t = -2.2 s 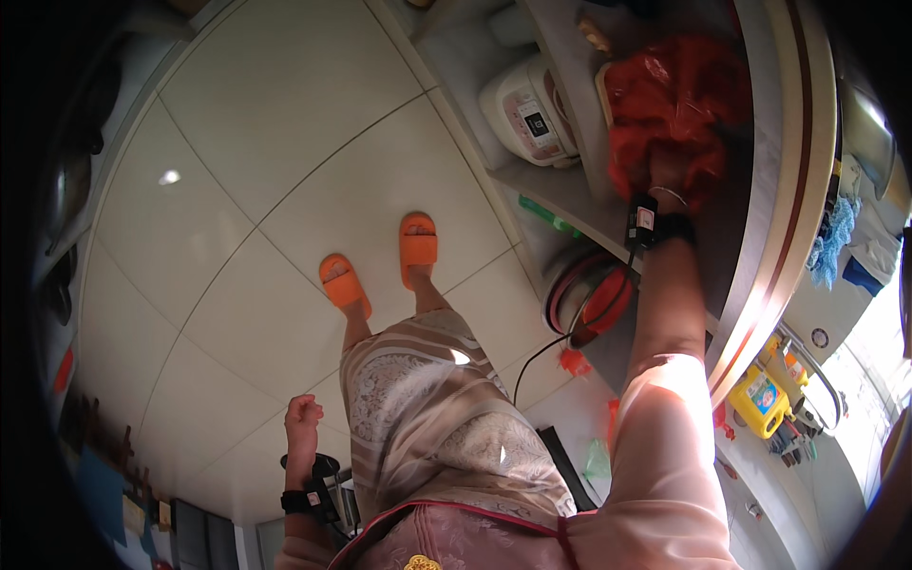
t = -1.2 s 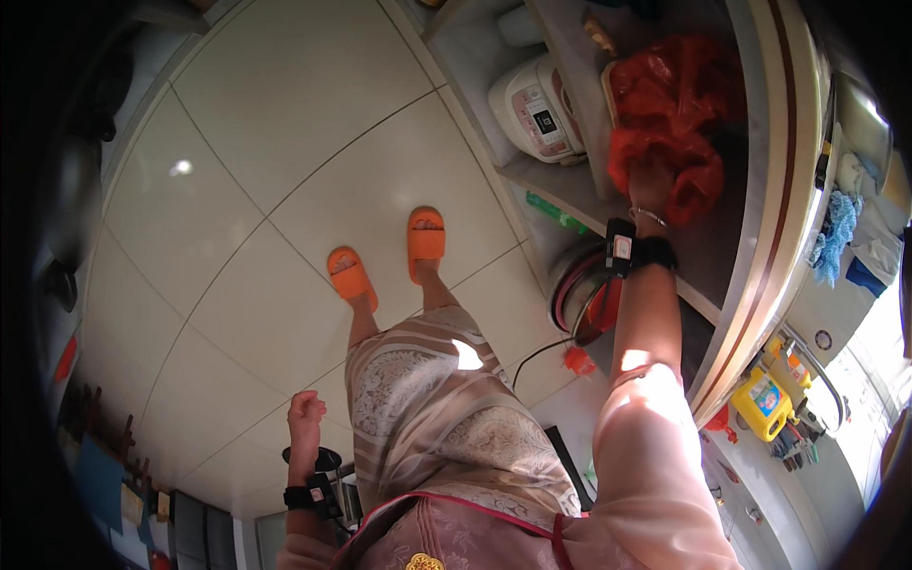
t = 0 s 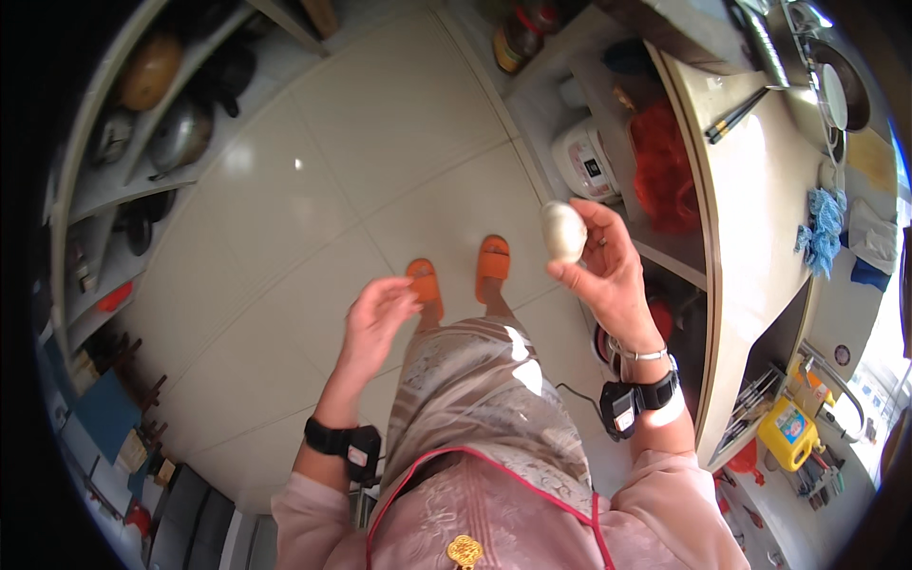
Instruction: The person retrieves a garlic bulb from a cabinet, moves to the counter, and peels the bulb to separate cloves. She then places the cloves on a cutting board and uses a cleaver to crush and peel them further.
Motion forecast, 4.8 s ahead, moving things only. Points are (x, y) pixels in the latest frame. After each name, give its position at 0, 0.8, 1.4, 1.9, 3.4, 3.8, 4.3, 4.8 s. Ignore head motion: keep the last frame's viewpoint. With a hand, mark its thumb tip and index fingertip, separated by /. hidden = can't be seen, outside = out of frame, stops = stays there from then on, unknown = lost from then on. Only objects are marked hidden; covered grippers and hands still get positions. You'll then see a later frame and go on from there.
white garlic bulb: (563, 231) (619, 524) (643, 539) (652, 525) (680, 506) (683, 506) (694, 498) (685, 484)
left hand: (407, 300)/(407, 284) (622, 529)/(633, 475) (644, 541)/(640, 529) (653, 529)/(648, 522) (680, 510)/(680, 501) (682, 512)/(682, 503) (697, 500)/(697, 487) (657, 510)/(660, 501)
right hand: (551, 263)/(574, 201) (624, 540)/(647, 535) (638, 548)/(639, 544) (647, 534)/(647, 533) (679, 516)/(682, 508) (681, 513)/(683, 508) (682, 510)/(699, 502) (677, 487)/(694, 482)

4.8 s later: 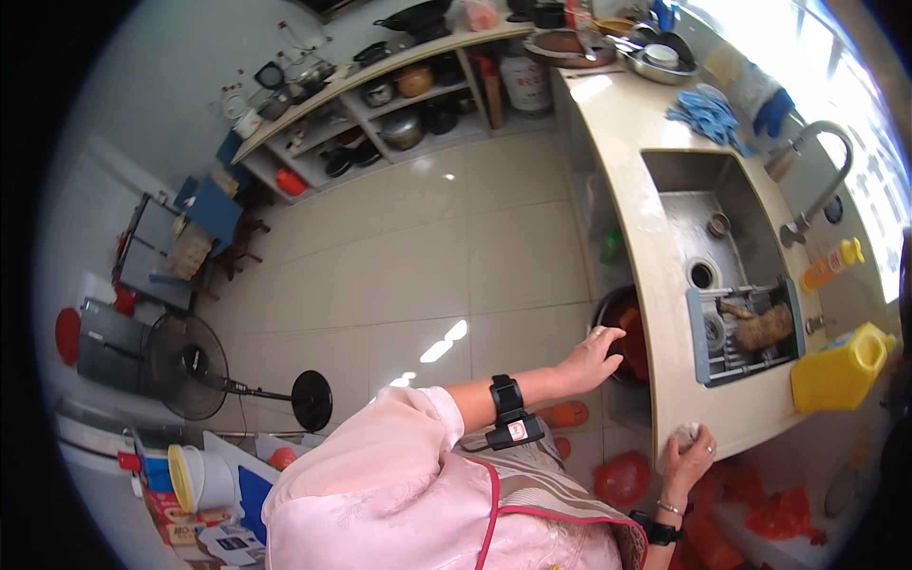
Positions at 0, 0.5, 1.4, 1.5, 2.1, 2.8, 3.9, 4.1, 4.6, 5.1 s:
left hand: (617, 357)/(619, 334) (478, 292)/(477, 278) (347, 206)/(340, 206) (346, 210)/(338, 211) (312, 185)/(308, 188) (290, 153)/(287, 159) (291, 111)/(293, 112) (294, 106)/(296, 106) (299, 90)/(302, 90) (300, 88)/(302, 89)
right hand: (676, 442)/(702, 426) (689, 419)/(714, 415) (614, 111)/(621, 104) (616, 111)/(625, 108) (452, 46)/(456, 43) (336, 78)/(336, 77) (323, 48)/(327, 49) stops

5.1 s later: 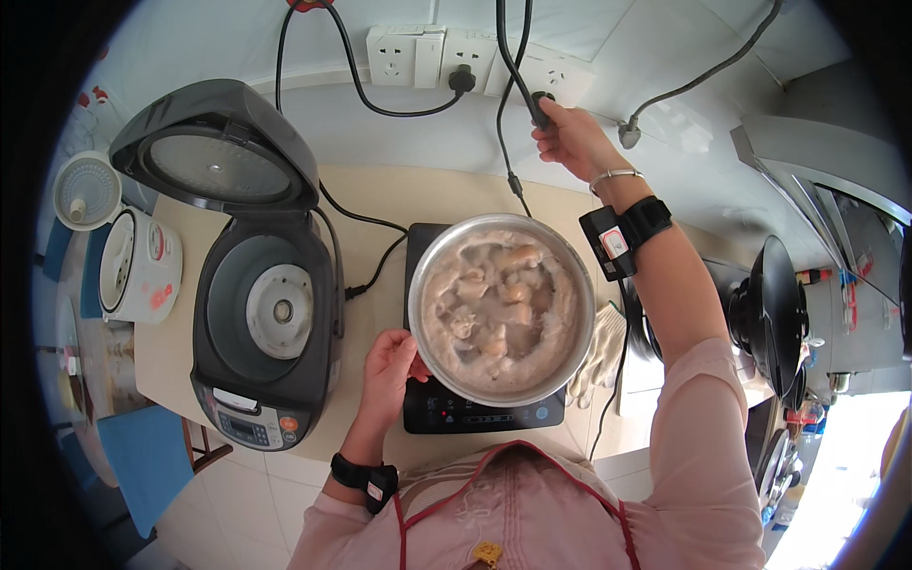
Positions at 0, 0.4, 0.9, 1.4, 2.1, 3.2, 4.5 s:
steel bowl of meat: (502, 309) (500, 304) (499, 299) (498, 296) (498, 291) (683, 514) (728, 552)
black power plug with cord: (543, 105) (541, 105) (539, 102) (535, 130) (406, 128) hidden hidden
left hand: (408, 338)/(415, 339) (411, 335)/(414, 333) (411, 329)/(413, 329) (409, 319)/(412, 315) (418, 308)/(418, 275) (689, 509)/(695, 495) (742, 538)/(744, 534)
right hand: (540, 99)/(535, 122) (539, 101)/(536, 120) (541, 99)/(536, 117) (554, 131)/(529, 155) (591, 269)/(580, 281) (713, 537)/(704, 539) outside

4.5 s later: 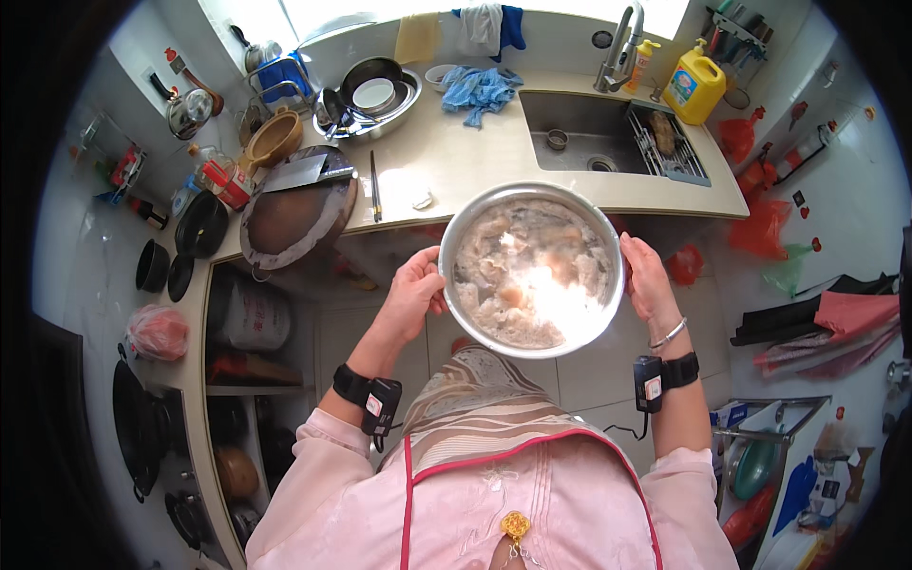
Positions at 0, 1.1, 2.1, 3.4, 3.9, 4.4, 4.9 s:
steel bowl of meat: (532, 269) (494, 156) (466, 160) stops
pair of black chopsticks: (375, 185) (375, 185) (472, 126) (495, 101) (478, 138) (473, 122) (456, 118)
left hand: (447, 280)/(455, 252) (403, 169)/(399, 171) (469, 153)/(472, 156) (341, 221)/(340, 218) (345, 221)/(346, 219) (344, 238)/(344, 236) (344, 248)/(344, 245)
right hand: (626, 236)/(614, 251) (547, 113)/(546, 124) (492, 134)/(477, 127) (490, 97)/(492, 110) (470, 135)/(471, 142) (468, 118)/(472, 125) (448, 118)/(450, 122)

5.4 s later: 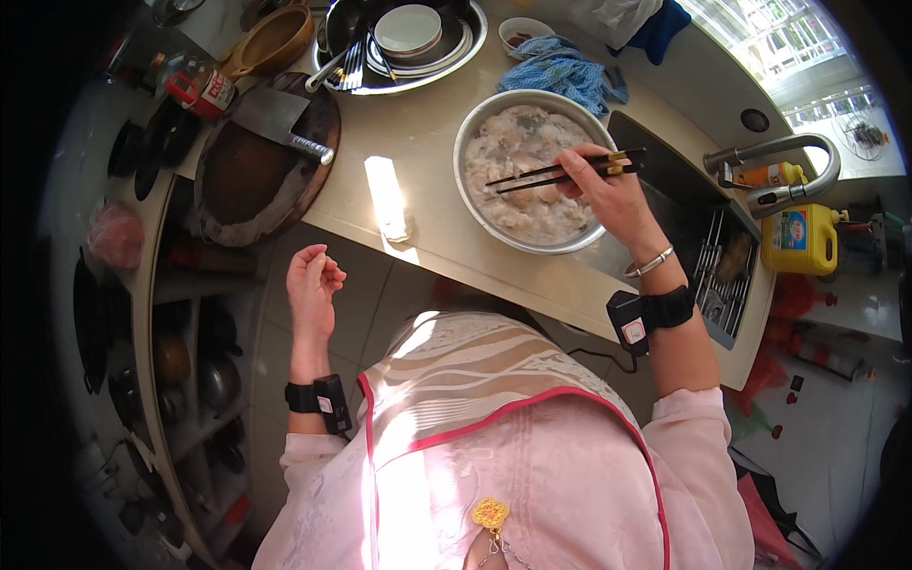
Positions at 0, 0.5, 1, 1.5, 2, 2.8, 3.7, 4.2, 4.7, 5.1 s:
pair of black chopsticks: (566, 171) (564, 159) (565, 193) (626, 200) (648, 162) (620, 204) (658, 199) (620, 212) stops
right hand: (570, 152)/(560, 162) (555, 146)/(552, 152) (563, 184)/(561, 185) (627, 175)/(617, 188) (638, 142)/(629, 150) (615, 191)/(611, 196) (669, 184)/(654, 191) (622, 199)/(617, 206) (621, 261)/(614, 252) (590, 341)/(583, 334)

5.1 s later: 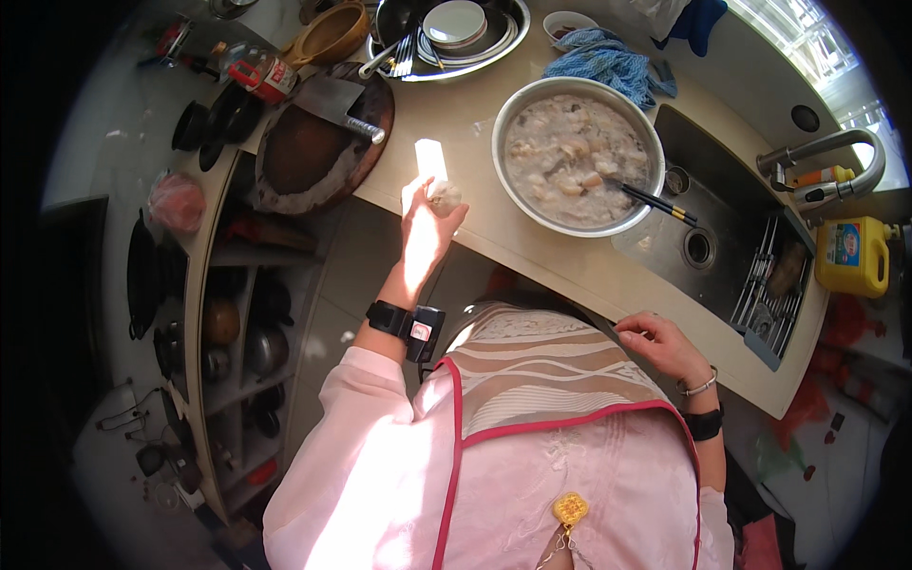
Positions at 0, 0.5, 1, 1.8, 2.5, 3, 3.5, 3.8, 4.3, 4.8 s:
white garlic bulb: (443, 198) (553, 288) (607, 335) (738, 358) (742, 327) (744, 318) (751, 321) (763, 320) (770, 310) (761, 305)
left hand: (465, 209)/(437, 182) (567, 307)/(558, 250) (600, 348)/(616, 305) (721, 364)/(738, 327) (720, 339)/(741, 306) (728, 334)/(749, 300) (747, 343)/(754, 300) (758, 334)/(754, 295) (760, 296)/(760, 292) (751, 281)/(757, 291)
right hand: (622, 335)/(616, 328) (576, 291)/(576, 277) (617, 335)/(624, 335) (742, 354)/(741, 348) (744, 324)/(741, 322) (750, 314)/(743, 315) (762, 317)/(752, 319) (758, 323)/(749, 326) (751, 319)/(748, 322) (751, 317)/(754, 310)

